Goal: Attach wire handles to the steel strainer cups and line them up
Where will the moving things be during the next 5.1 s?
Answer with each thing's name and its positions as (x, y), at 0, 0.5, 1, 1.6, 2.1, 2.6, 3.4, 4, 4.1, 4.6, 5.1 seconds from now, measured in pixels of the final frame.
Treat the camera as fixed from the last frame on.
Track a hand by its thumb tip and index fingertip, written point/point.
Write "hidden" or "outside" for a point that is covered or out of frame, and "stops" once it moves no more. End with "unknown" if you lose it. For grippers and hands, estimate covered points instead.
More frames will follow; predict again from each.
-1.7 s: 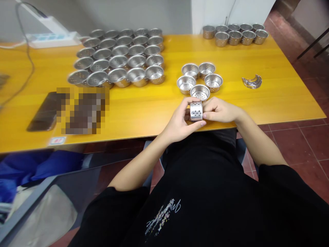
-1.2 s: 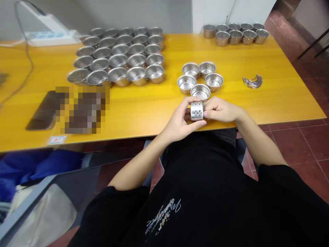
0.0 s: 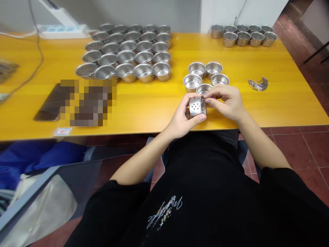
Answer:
left hand: (207, 119)/(201, 99) (202, 112)/(197, 96) (209, 121)/(203, 100) (208, 121)/(203, 100) (209, 120)/(205, 100) (206, 111)/(199, 99) (208, 118)/(202, 100) (204, 109)/(198, 97) (201, 107)/(195, 96) (198, 114)/(198, 96) (197, 109)/(193, 89)
right hand: (204, 101)/(205, 101) (201, 114)/(202, 115) (201, 110)/(203, 114) (200, 114)/(205, 116) (204, 105)/(210, 108) (205, 100)/(210, 101) (201, 111)/(207, 114) (207, 99)/(216, 107) (208, 98)/(216, 105) (204, 98)/(203, 98) (201, 104)/(201, 91)

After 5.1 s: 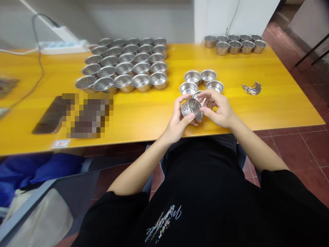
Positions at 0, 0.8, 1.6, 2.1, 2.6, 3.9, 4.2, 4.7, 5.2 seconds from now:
perforated steel strainer cup: (192, 109) (211, 32) (210, 48) stops
perforated steel strainer cup: (208, 76) (208, 76) (208, 76) (208, 76) (208, 76) (214, 78) (221, 76) (215, 105) (210, 117)
left hand: (194, 116)/(189, 97) (202, 121)/(198, 101) (203, 123)/(203, 107) (204, 123)/(205, 110) (205, 124)/(206, 120) (206, 125)/(205, 128) (206, 125)/(205, 127) (207, 128)/(195, 97) (208, 129)/(202, 103)
right hand: (198, 110)/(197, 98) (207, 47)/(212, 47) (207, 60)/(205, 58) (206, 62)/(206, 55) (207, 33)/(207, 41) (217, 84)/(214, 85) (221, 83)/(221, 82) (221, 110)/(217, 116) (218, 115)/(213, 114)

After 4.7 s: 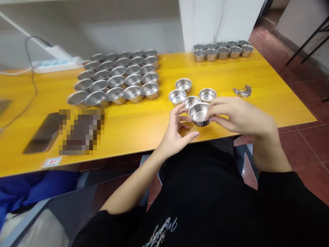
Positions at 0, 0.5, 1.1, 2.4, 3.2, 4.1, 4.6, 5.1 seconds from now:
perforated steel strainer cup: (200, 114) (199, 124) (200, 125) (200, 125) (198, 123) stops
curved wire handle: hidden hidden hidden (256, 84) hidden (208, 117) (209, 115) (211, 111)
left hand: (200, 134)/(185, 104) (201, 134)/(194, 110) stops
right hand: (211, 116)/(207, 122) (209, 121)/(205, 120) (242, 98)/(242, 96) (261, 71)/(264, 71) (223, 104)/(223, 96) (210, 115)/(209, 110) (214, 117)/(210, 116) (214, 114)/(208, 108)

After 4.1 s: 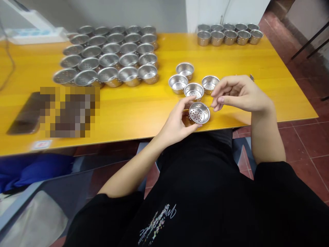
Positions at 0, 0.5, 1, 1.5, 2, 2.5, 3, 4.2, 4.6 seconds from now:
perforated steel strainer cup: (199, 114) (199, 114) (199, 113) (199, 113) (198, 113) (196, 113) (195, 115) (194, 114) (191, 110)
curved wire handle: (211, 106) (211, 105) (213, 101) (212, 100) (214, 111) (214, 112) (210, 111) (205, 115) (199, 114)
right hand: (214, 104)/(213, 99) (216, 108)/(212, 106) (216, 104)/(211, 98) (214, 105)/(215, 95) (218, 110)/(211, 105) (220, 104)/(213, 106) (215, 105)/(209, 108) (202, 111)/(196, 101) (193, 109)/(195, 88)

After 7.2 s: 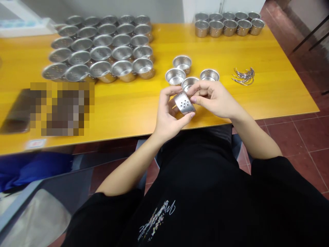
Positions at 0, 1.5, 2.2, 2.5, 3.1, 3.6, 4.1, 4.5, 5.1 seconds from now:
left hand: (195, 121)/(180, 90) (194, 124)/(180, 88) (195, 123)/(180, 88) (194, 124)/(183, 90) (197, 124)/(187, 93) (198, 125)/(189, 95) stops
right hand: (186, 100)/(186, 95) (192, 90)/(190, 91) (193, 93)/(189, 95) (190, 99)/(192, 107) (190, 106)/(209, 110) (195, 107)/(211, 109) (193, 106)/(209, 110) (195, 108)/(212, 108) (193, 104)/(210, 110)

